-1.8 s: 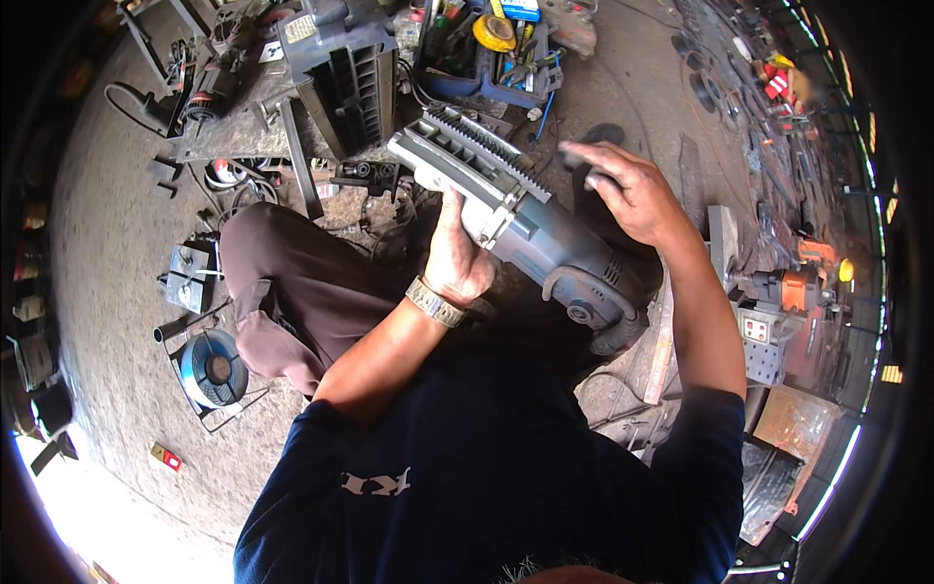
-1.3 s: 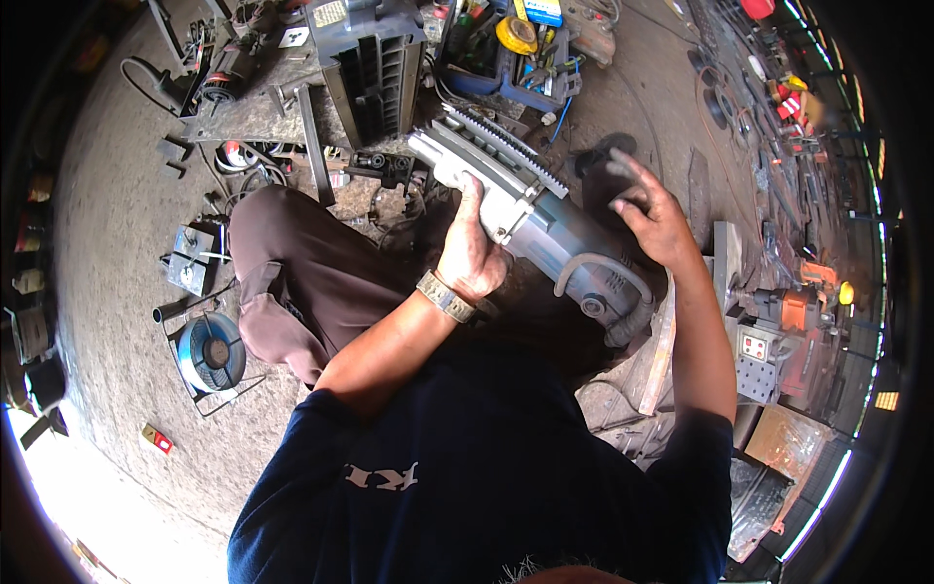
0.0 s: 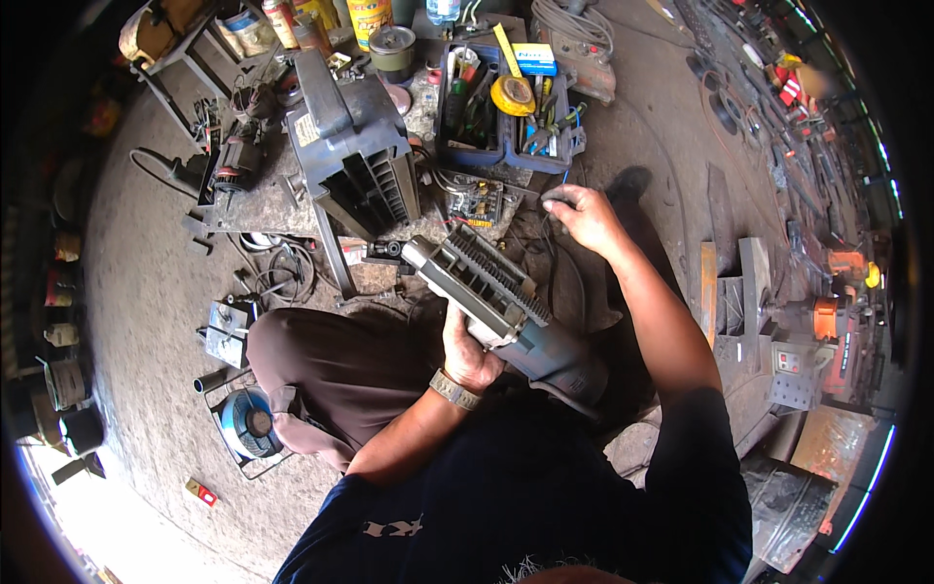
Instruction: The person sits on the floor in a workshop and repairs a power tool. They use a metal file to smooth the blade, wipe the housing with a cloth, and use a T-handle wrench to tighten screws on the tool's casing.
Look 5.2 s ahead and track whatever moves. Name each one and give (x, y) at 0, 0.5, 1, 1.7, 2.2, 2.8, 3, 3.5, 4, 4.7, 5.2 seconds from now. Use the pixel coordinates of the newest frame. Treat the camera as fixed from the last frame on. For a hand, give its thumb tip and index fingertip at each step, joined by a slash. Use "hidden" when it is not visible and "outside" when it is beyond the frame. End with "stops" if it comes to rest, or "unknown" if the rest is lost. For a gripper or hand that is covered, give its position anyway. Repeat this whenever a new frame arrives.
grey-blue power tool motor with toothed rack: (508, 317) (493, 324) (471, 332) (448, 334) (463, 317) (494, 310) (494, 306) (503, 312) (506, 309) stops
dark grey cloth: hidden hidden (500, 298) (500, 298) (528, 285) (644, 274) (634, 277) (594, 235) (560, 239) (581, 261) (594, 261)
left hand: (449, 290)/(501, 272) (432, 290)/(479, 274) (430, 291)/(473, 280) (416, 285)/(449, 272) (419, 289)/(449, 270) (423, 272)/(458, 246) (424, 269)/(467, 248) (437, 269)/(486, 257) (444, 264)/(494, 253) (454, 264)/(500, 253) (439, 260)/(493, 245)
right hand: (547, 206)/(548, 202) (608, 230)/(605, 232) (541, 297)/(547, 289) (483, 307)/(491, 302) (528, 284)/(531, 274) (642, 240)/(639, 228) (630, 237)/(630, 225) (614, 209)/(596, 195) (580, 222)/(563, 211) (553, 247)/(550, 217) (567, 230)/(576, 205)

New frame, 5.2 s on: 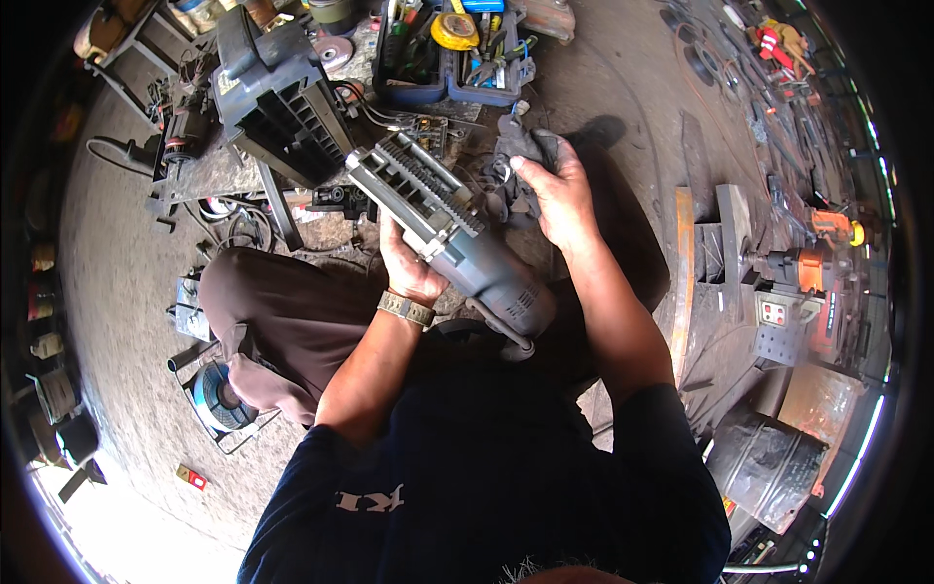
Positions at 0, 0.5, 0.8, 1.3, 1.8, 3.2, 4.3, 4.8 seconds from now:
grey-blue power tool motor with toothed rack: (454, 239) (463, 234) (464, 230) (470, 244) (472, 241) (480, 244) (483, 244) (485, 251)
dark grey cloth: (518, 164) (512, 180) (432, 127) (419, 170) (445, 174) (423, 135) (425, 141) (450, 168)
left hand: (378, 200)/(435, 180) (415, 198)/(449, 189) (429, 193)/(451, 184) (432, 196)/(457, 186) (434, 193)/(462, 186) (453, 197)/(468, 189) (449, 195)/(471, 192) (453, 198)/(478, 195)
right hand: (514, 158)/(524, 134) (507, 177)/(514, 147) (448, 155)/(454, 104) (448, 189)/(446, 150) (475, 200)/(485, 174) (447, 150)/(453, 116) (449, 157)/(458, 129) (478, 193)/(480, 168)

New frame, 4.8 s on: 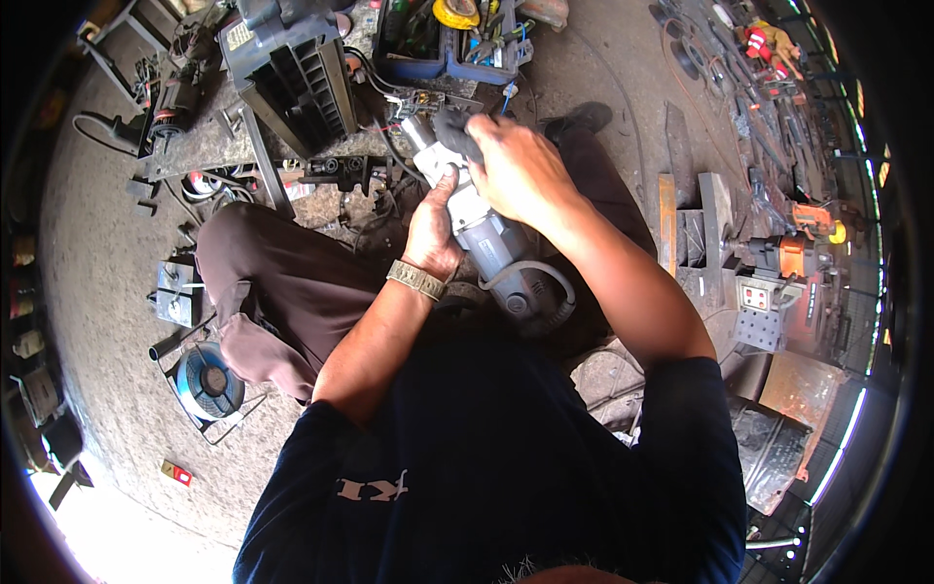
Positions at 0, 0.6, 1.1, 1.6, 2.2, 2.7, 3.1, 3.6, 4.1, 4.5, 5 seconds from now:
grey-blue power tool motor with toothed rack: (482, 222) (474, 213) (475, 212) (471, 216) (472, 215) stops
dark grey cloth: (457, 134) (562, 171) (521, 168) (528, 156) (516, 148) (516, 154) (510, 163) (474, 99) (462, 72) (463, 98) (458, 88)
left hand: (452, 169)/(475, 167) (422, 165)/(467, 163) (420, 170)/(466, 165) (415, 167)/(466, 166) (417, 168)/(468, 163) (417, 168)/(468, 161) (421, 165)/(470, 159) (416, 165)/(469, 161) stops
right hand: (481, 161)/(483, 137) (560, 168)/(559, 153) (521, 180)/(531, 168) (533, 152)/(532, 133) (523, 159)/(521, 137) (527, 168)/(525, 131) (507, 167)/(501, 146) (472, 102)/(475, 80) (464, 68)/(475, 48) (457, 102)/(456, 80) (449, 95)/(452, 72)

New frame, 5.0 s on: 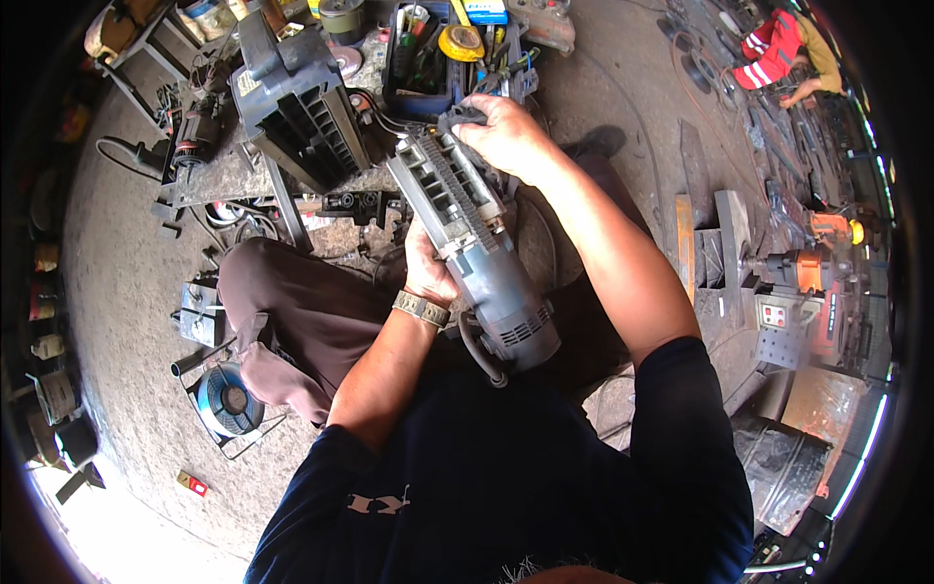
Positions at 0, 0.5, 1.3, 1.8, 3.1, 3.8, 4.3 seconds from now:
dark grey cloth: (464, 123) (497, 168) (502, 205) (502, 136) (462, 133) (531, 219) (464, 146)
right hand: (456, 130)/(458, 106) (479, 171)/(473, 151) (501, 220)/(493, 194) (502, 137)/(499, 113) (461, 136)/(454, 110) (534, 219)/(519, 201) (481, 156)/(460, 131)

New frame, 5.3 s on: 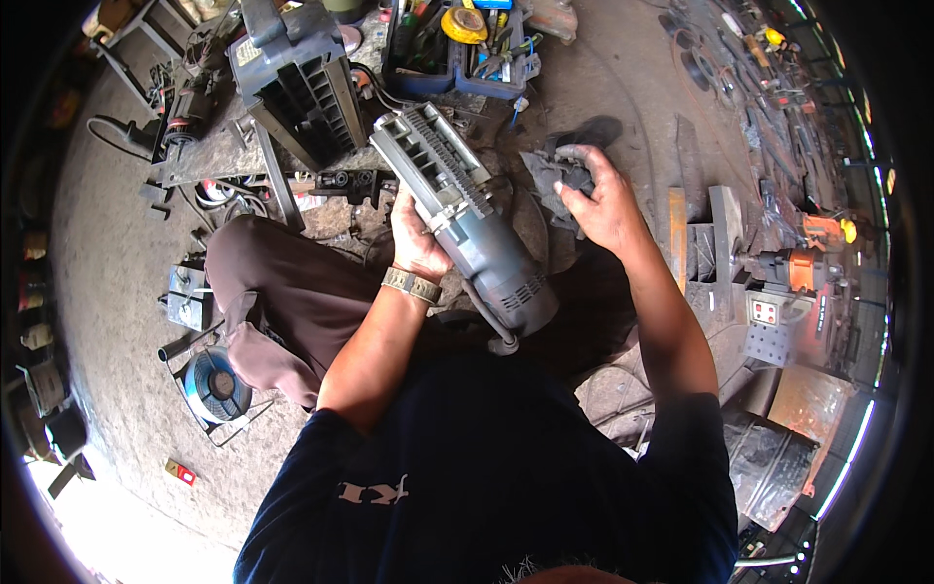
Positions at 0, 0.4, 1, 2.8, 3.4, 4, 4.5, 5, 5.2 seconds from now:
dark grey cloth: (556, 178) (539, 191) (562, 205) (453, 137) (494, 212) (523, 156) (480, 129) (494, 151) (507, 176)
left hand: (405, 170)/(457, 164) (412, 170)/(460, 165) (421, 168)/(455, 166) (439, 178)/(457, 179) (432, 172)/(455, 176) (406, 174)/(456, 165) stops
right hand: (561, 188)/(561, 161) (544, 195)/(545, 167) (577, 204)/(564, 177) (452, 151)/(464, 122) (490, 226)/(501, 204) (529, 144)/(518, 121) (467, 122)/(457, 105) (466, 137)/(467, 135) (483, 165)/(482, 168)

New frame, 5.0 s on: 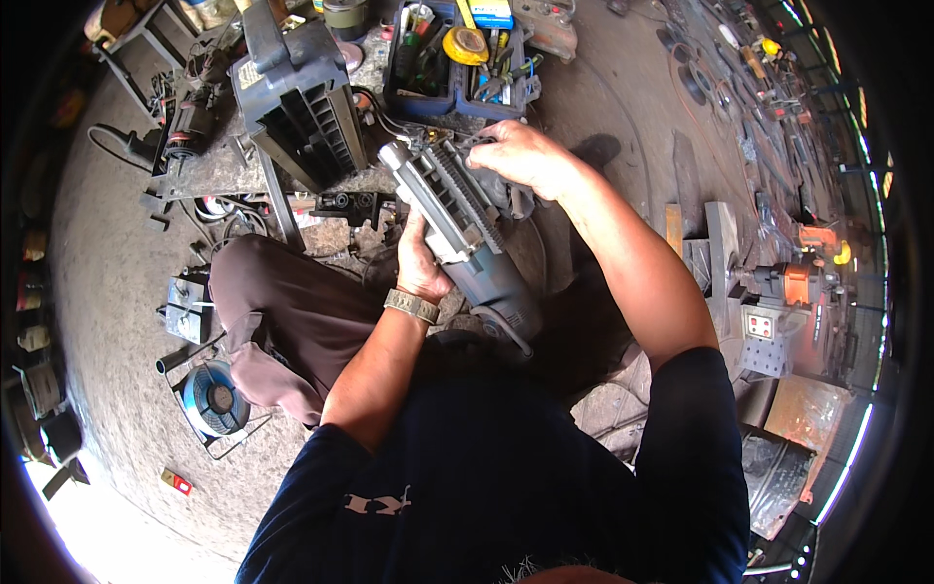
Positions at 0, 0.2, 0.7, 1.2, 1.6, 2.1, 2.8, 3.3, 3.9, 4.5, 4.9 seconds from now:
grey-blue power tool motor with toothed rack: (467, 248) (466, 246) (458, 245) (461, 243) (493, 240) (548, 237) (584, 182) (613, 170) (537, 226) (553, 163) (477, 161)
dark grey cloth: (496, 175) (508, 201) (528, 245) hidden hidden hidden hidden hidden hidden (475, 265) (475, 265)
left hand: (416, 198)/(462, 191) (413, 199)/(456, 191) (405, 198)/(449, 192) (396, 195)/(454, 182) (412, 189)/(472, 180) (443, 198)/(525, 179) (510, 267)/(489, 250) (555, 230)/(549, 213) (500, 269)/(465, 236) (427, 273)/(398, 264) (447, 281)/(428, 283)
right hand: (469, 162)/(469, 159) (485, 189)/(484, 192) (523, 232)/(534, 208) (515, 302)/(508, 274) (528, 328)/(538, 283) (595, 325)/(652, 240) (647, 165)/(673, 117) (589, 204)/(615, 157) (584, 215)/(606, 157) (727, 171)/(695, 24) (709, 123)/outside

